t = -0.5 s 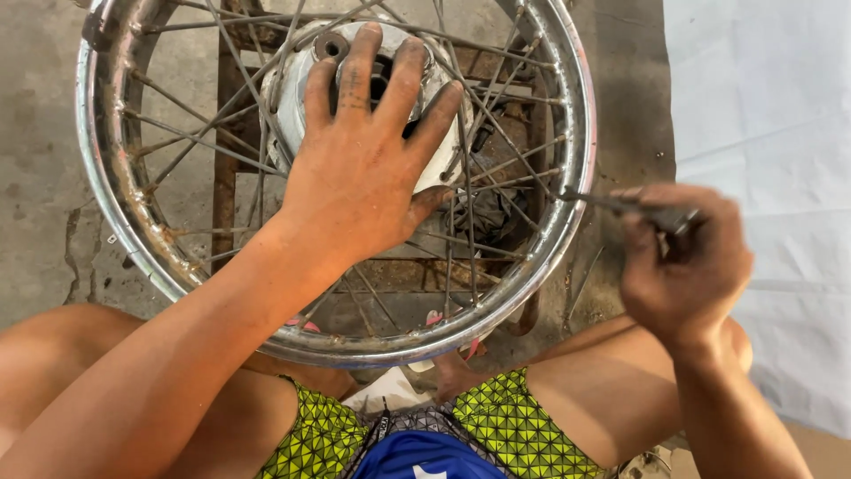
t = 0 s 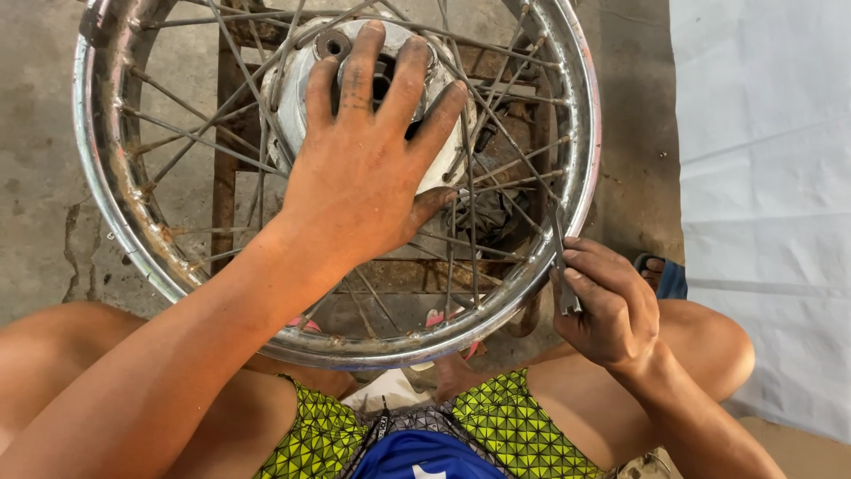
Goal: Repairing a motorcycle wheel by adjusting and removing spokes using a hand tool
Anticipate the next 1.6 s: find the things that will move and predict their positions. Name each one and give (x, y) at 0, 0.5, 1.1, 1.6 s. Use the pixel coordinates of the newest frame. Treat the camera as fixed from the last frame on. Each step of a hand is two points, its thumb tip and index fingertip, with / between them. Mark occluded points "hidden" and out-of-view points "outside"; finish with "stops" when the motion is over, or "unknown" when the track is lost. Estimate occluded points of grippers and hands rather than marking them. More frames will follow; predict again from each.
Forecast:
metal spoke wrench: (561, 259) (557, 258) (639, 170) (574, 250)
right hand: (554, 270)/(576, 277) (548, 277)/(563, 276) (638, 167)/(665, 156) (568, 253)/(592, 259)

